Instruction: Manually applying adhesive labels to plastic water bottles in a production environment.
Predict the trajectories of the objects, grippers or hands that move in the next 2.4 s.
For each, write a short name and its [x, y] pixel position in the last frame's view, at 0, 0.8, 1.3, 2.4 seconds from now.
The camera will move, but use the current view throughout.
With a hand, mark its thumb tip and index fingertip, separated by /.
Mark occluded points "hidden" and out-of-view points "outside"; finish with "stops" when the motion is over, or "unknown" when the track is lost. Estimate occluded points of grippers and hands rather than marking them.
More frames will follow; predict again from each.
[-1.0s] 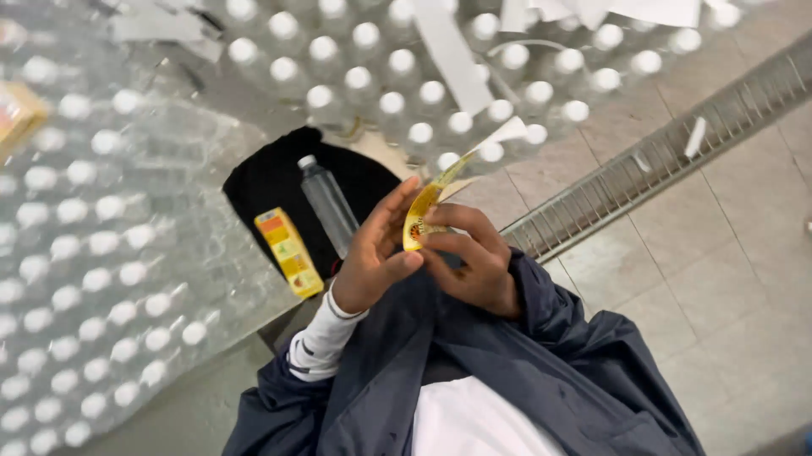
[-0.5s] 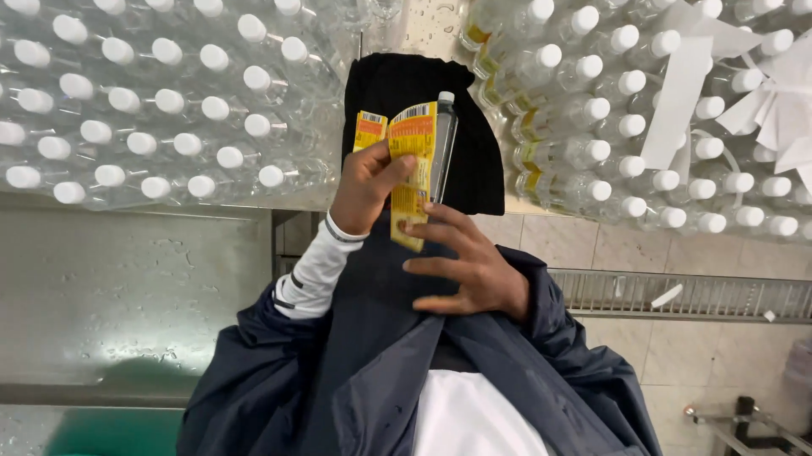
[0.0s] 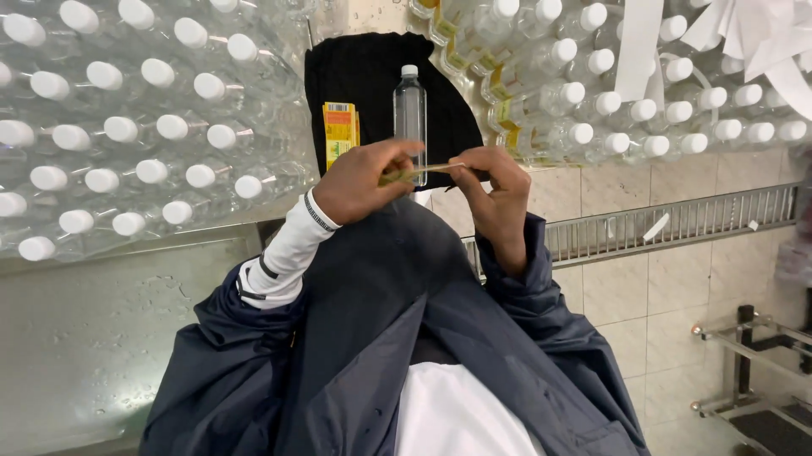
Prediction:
left hand: [413, 184]/[424, 147] [384, 159]/[380, 164] stops

